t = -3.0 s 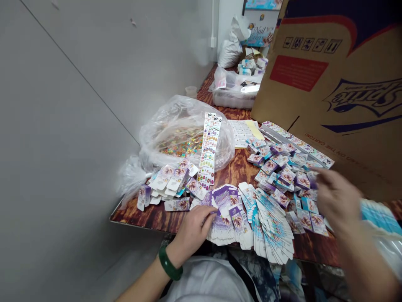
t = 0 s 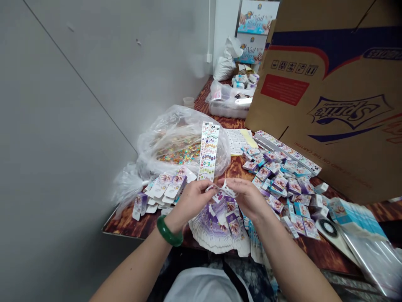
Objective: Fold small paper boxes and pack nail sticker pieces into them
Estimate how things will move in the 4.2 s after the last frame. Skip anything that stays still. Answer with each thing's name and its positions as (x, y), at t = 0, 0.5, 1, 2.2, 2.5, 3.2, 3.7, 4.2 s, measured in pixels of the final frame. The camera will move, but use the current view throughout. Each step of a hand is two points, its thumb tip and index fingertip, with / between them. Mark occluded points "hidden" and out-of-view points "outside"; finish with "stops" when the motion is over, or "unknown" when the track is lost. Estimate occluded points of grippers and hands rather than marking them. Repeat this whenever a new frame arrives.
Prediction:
colorful nail sticker sheet: (223, 190) (217, 183) (221, 184) (228, 180) (233, 185) (214, 193) (228, 186) (220, 196)
small purple and white paper box: hidden hidden hidden hidden (181, 183) (199, 184) (209, 200) (212, 204)
small green-tipped stick: hidden hidden hidden (226, 179) (232, 184) (211, 193) (223, 186) (218, 197)
left hand: (219, 189)/(219, 193) (219, 179)/(218, 180) unknown
right hand: (225, 183)/(223, 186) (215, 181)/(213, 182) (217, 181)/(217, 185) (226, 179)/(225, 179) (234, 184)/(232, 185) (211, 193)/(208, 194) (225, 188)/(223, 187) (219, 196)/(217, 194)

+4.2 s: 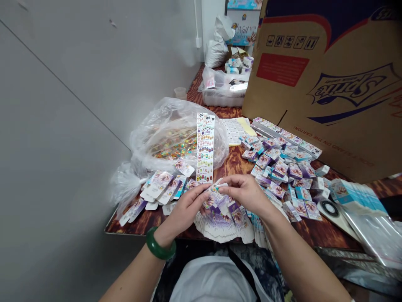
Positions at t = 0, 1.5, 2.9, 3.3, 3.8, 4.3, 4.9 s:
small purple and white paper box: (212, 196) (213, 198) (211, 195) (210, 195) (209, 192) (206, 192) (202, 189)
left hand: (211, 194)/(215, 187) (211, 198)/(216, 187) (212, 191)/(212, 185) (211, 193)/(214, 184) (209, 189)/(212, 180) (207, 187)/(211, 180) (203, 184)/(205, 180)
right hand: (219, 188)/(217, 186) (220, 189)/(217, 183) (215, 188)/(213, 187) (215, 188)/(216, 190) (216, 188)/(214, 185) (215, 187)/(215, 188) (210, 189)/(209, 179)

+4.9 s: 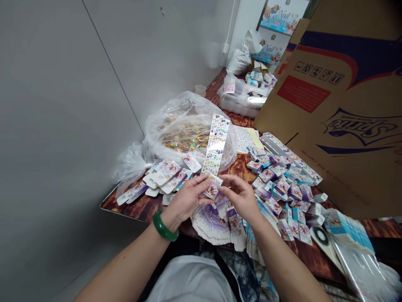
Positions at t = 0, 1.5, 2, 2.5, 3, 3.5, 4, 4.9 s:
colorful nail sticker sheet: (215, 148) (216, 150) (223, 159) (233, 158) (234, 187) (235, 188) (229, 182) (236, 172)
left hand: (214, 182)/(216, 179) (218, 189)/(218, 189) (213, 178)/(214, 179) (228, 160)/(229, 165) (228, 183)/(224, 191) (227, 189)/(223, 194) (228, 178)/(227, 180) (211, 157)/(211, 152)
right hand: (221, 189)/(220, 179) (214, 155)/(218, 159) (230, 150)/(228, 151) (239, 166)/(248, 149) (248, 172)/(252, 161) (238, 176)/(233, 182) (228, 180)/(225, 182) (228, 172)/(227, 174)

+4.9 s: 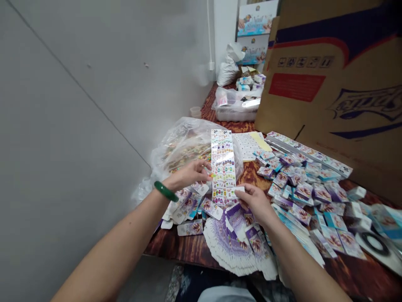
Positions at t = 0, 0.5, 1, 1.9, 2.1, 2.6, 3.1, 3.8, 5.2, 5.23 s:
colorful nail sticker sheet: (239, 191) (234, 200) (254, 209) (245, 196) (240, 194) (235, 202) hidden hidden hidden hidden
small printed paper box: hidden hidden hidden (212, 196) (221, 204) (226, 210) (232, 212) stops
small orange-tipped stick: (210, 175) (229, 202) (251, 210) (240, 197) (236, 194) (231, 203) hidden hidden hidden hidden
left hand: (213, 178)/(213, 172) (227, 209)/(224, 201) (216, 203)/(221, 202) (214, 195)/(212, 188) (223, 202)/(223, 195) (229, 207)/(229, 200) (232, 212)/(234, 204) (233, 205)/(231, 204) (233, 208)/(232, 202) (232, 207)/(232, 200)
right hand: (233, 190)/(234, 191) (232, 202)/(233, 204) (252, 206)/(254, 213) (241, 196)/(241, 193) (238, 193)/(237, 191) (236, 205)/(233, 203) (239, 208)/(240, 202) (237, 208)/(234, 203) (234, 212)/(228, 204) (238, 208)/(233, 201)

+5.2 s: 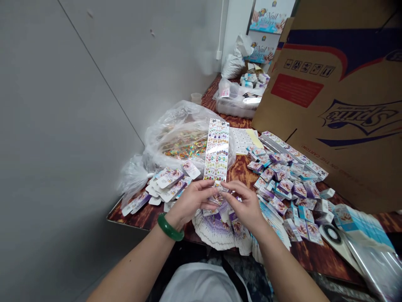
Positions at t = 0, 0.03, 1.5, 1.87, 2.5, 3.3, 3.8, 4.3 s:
colorful nail sticker sheet: (219, 153) (219, 153) (231, 175) (224, 185) (225, 188) (220, 187) stops
left hand: (222, 189)/(221, 186) (221, 188)/(221, 184) (228, 178)/(228, 172) (224, 185)/(220, 192) (222, 187)/(220, 192) (222, 185)/(221, 185) (224, 186)/(227, 180) (223, 185)/(222, 185)
right hand: (223, 194)/(219, 186) (227, 191)/(223, 184) (239, 180)/(235, 177) (237, 178)/(242, 161) (226, 181)/(225, 186) (221, 189)/(216, 193) (227, 185)/(224, 181) (228, 186)/(223, 185)

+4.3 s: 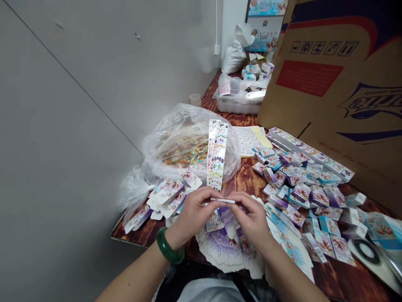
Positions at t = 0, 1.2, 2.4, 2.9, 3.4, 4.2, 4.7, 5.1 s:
colorful nail sticker sheet: (223, 200) (233, 195) (231, 199) (247, 204) (242, 210) (231, 219) hidden hidden
small blue and white paper box: (214, 221) (214, 221) (214, 221) (214, 220) (220, 215) (222, 224) (222, 226) (227, 223)
small yellow-tipped stick: hidden hidden (226, 201) (243, 205) (239, 211) hidden hidden hidden
left hand: (225, 202)/(225, 201) (183, 156)/(181, 157) (229, 202)/(226, 203) (222, 219)/(207, 214) (223, 219)/(222, 209) (223, 215)/(226, 216) (223, 216)/(222, 221) (227, 222)/(230, 216)
right hand: (231, 203)/(225, 202) (235, 193)/(234, 198) (230, 198)/(226, 202) (246, 203)/(245, 202) (242, 210)/(240, 207) (231, 223)/(229, 225) (230, 223)/(231, 224) (237, 221)/(237, 229)

